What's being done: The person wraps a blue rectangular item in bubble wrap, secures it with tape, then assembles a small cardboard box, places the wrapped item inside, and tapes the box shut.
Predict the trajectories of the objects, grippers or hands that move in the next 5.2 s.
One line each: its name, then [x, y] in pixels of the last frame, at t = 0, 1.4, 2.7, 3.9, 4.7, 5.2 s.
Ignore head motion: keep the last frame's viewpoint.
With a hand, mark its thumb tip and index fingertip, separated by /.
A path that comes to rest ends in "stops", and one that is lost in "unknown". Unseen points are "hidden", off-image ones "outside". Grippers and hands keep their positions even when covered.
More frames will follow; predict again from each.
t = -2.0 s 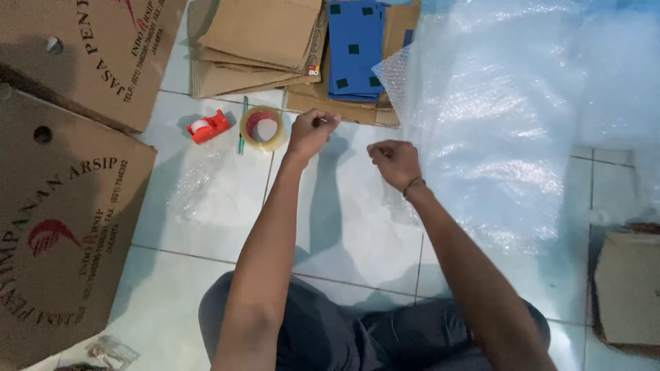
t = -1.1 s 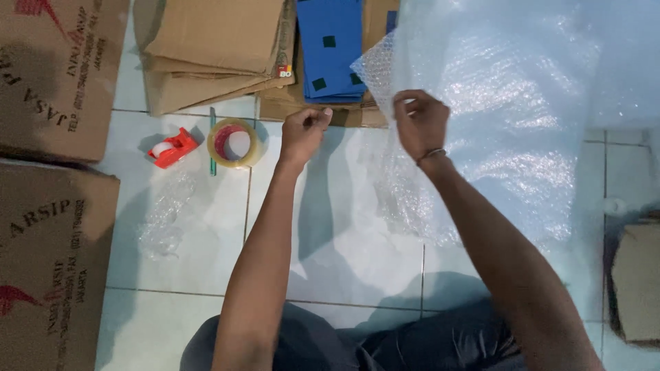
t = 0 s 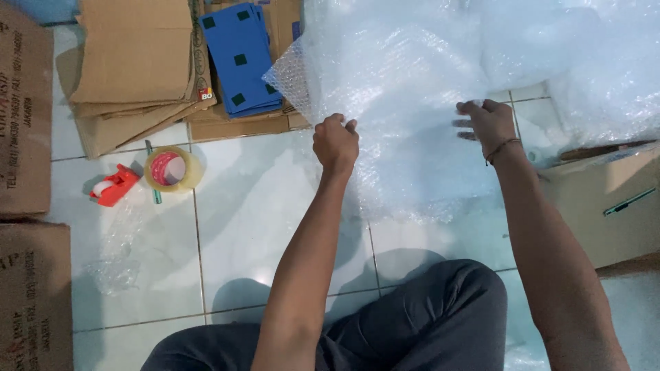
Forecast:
clear bubble wrap sheet: [402, 113] [289, 205] [290, 209] stops
blue-backed rectangular mirror: [239, 59] [239, 59] [239, 59] [229, 66] [223, 63] [230, 129]
left hand: [350, 125]/[341, 121] [229, 222]/[227, 225] [300, 270]/[283, 223] [233, 106]/[242, 122] [221, 106]/[232, 115] [204, 146]/[213, 149]
right hand: [448, 103]/[468, 101] [333, 214]/[339, 199] [310, 256]/[317, 216] [278, 91]/[288, 98] [267, 95]/[267, 97] [253, 172]/[256, 174]

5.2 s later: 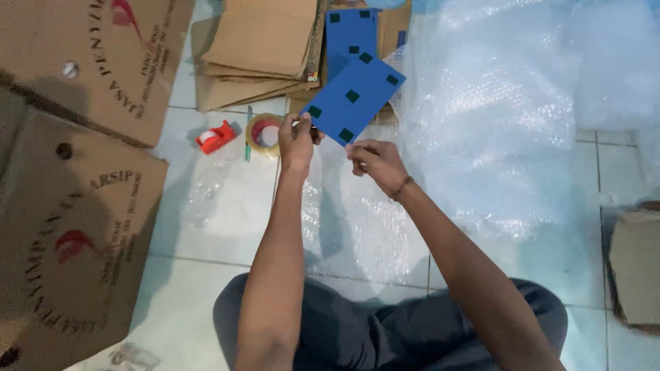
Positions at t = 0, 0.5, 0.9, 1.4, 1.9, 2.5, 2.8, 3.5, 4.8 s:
blue-backed rectangular mirror: [353, 97] [341, 209] [346, 238] [346, 246] [345, 247] [342, 249] [341, 244] [330, 237] [346, 258]
red tape dispenser: [216, 137] [216, 137] [216, 137] [216, 137] [216, 137] [216, 137] [216, 137] [224, 154] [371, 280]
left hand: [304, 115]/[309, 119] [281, 182]/[286, 184] [302, 213]/[296, 207] [300, 226]/[294, 226] [298, 233]/[292, 226] [311, 228]/[308, 224] [282, 242]/[281, 239] [222, 171]/[202, 150] [353, 289]/[363, 266]
right hand: [348, 148]/[347, 152] [403, 172]/[398, 178] [393, 231]/[402, 227] [392, 240]/[399, 238] [389, 241]/[400, 239] [372, 277]/[374, 258] [373, 285]/[376, 266] [329, 229]/[331, 223] [389, 285]/[392, 279]

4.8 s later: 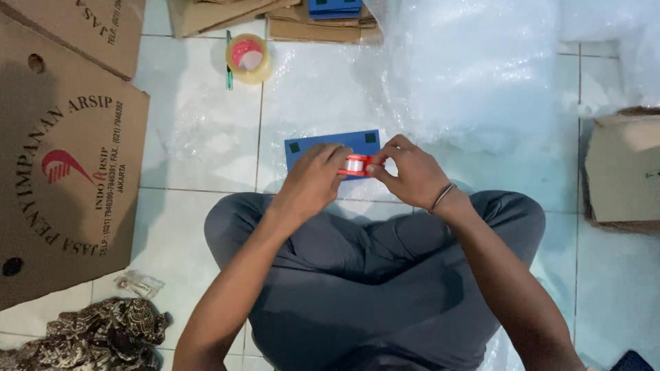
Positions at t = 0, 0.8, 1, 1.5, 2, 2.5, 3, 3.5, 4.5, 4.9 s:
red tape dispenser: [358, 165] [365, 175] [364, 172] [361, 170] [366, 175] [367, 174] [370, 174] [374, 173] [254, 140] [217, 186]
strip of clear tape: hidden hidden hidden hidden hidden hidden [402, 181] [406, 183] [444, 184] [421, 189]
left hand: [342, 174]/[350, 152] [343, 181]/[351, 161] [348, 178]/[354, 157] [344, 177]/[350, 154] [348, 181]/[354, 154] [350, 180]/[355, 154] [353, 179]/[358, 154] [354, 178]/[365, 151] [239, 161]/[237, 132] [217, 205]/[200, 190]
right hand: [374, 168]/[377, 166] [388, 175]/[390, 178] [394, 177]/[393, 178] [407, 180]/[401, 174] [409, 183]/[402, 185] [398, 180]/[401, 194] [400, 180]/[406, 193] [405, 179]/[414, 190] [455, 179]/[444, 187] [409, 194]/[420, 181]

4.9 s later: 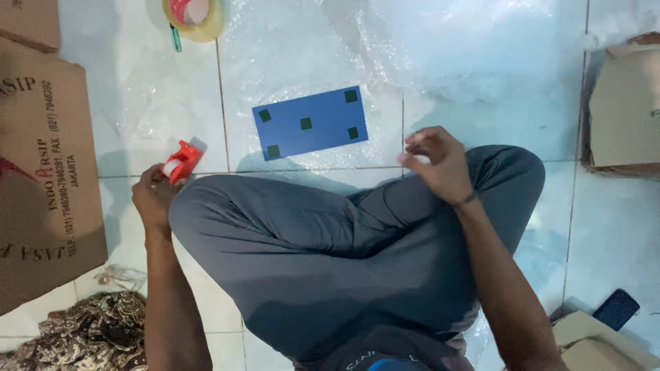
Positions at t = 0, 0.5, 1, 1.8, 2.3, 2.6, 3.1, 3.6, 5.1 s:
clear bubble wrap sheet: [301, 72] [301, 72] [291, 76] [293, 76] [295, 78] [294, 81] [295, 82] [296, 83] [297, 87]
blue-backed rectangular mirror: [309, 123] [302, 130] [300, 128] [299, 131] [298, 128] [298, 129] [299, 128] [301, 127] [305, 126]
red tape dispenser: [183, 163] [167, 171] stops
strip of clear tape: [415, 151] [332, 135] hidden hidden [320, 144] [321, 142] [318, 137] stops
left hand: [187, 183]/[164, 168] [274, 143]/[265, 134] [302, 167]/[297, 164] [290, 147]/[288, 146] [289, 140]/[291, 137] [295, 145]/[294, 144] [313, 132]/[315, 129] [302, 126]/[306, 130] [313, 139]/[307, 134]
right hand: [401, 158]/[414, 143] [351, 183]/[333, 134] [348, 154]/[339, 141] [352, 130]/[352, 106] [320, 150]/[320, 143] [322, 148]/[323, 137] [321, 147]/[320, 138] [323, 142]/[327, 138] [322, 137]/[337, 137]

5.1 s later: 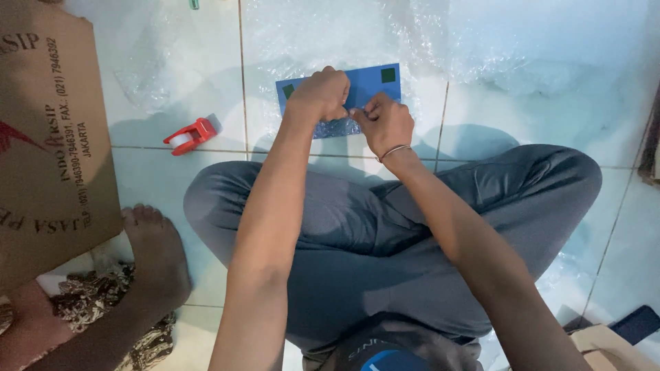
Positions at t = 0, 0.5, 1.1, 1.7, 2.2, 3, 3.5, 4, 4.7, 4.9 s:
left hand: [342, 113]/[337, 108] [339, 112]/[333, 102] [336, 112]/[332, 90] [341, 112]/[330, 92] [338, 108]/[333, 94] [315, 117]/[312, 129] [313, 129]/[310, 119] [294, 106]/[290, 119] [295, 92]/[295, 81] [274, 94]/[285, 75]
right hand: [354, 113]/[369, 115] [350, 121]/[366, 114] [347, 124]/[368, 112] [344, 123]/[368, 112] [350, 122]/[368, 109] [375, 129]/[362, 102] [376, 120]/[372, 104] [376, 106]/[374, 94] [375, 91]/[371, 90] [373, 108]/[373, 92]

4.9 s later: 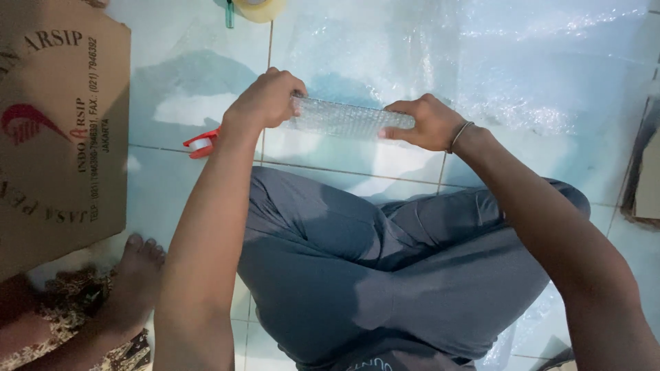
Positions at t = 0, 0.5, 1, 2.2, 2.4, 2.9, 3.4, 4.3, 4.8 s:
clear bubble wrap sheet: [353, 88] [356, 89] [355, 91] [357, 89] [357, 91] [358, 105] [361, 112] [355, 109] [355, 110]
left hand: [296, 110]/[307, 94] [295, 104]/[306, 94] [292, 98]/[302, 85] [318, 84]/[330, 22] [314, 88]/[335, 17] [305, 85]/[316, 82] [322, 125]/[313, 116] [321, 119]/[317, 118] [252, 93]/[250, 86]
right hand: [387, 130]/[387, 115] [399, 130]/[398, 114] [402, 111]/[408, 99] [409, 91]/[402, 57] [395, 99]/[388, 28] [409, 90]/[404, 80] [399, 128]/[400, 120] [373, 136]/[360, 117] [363, 128]/[367, 121]

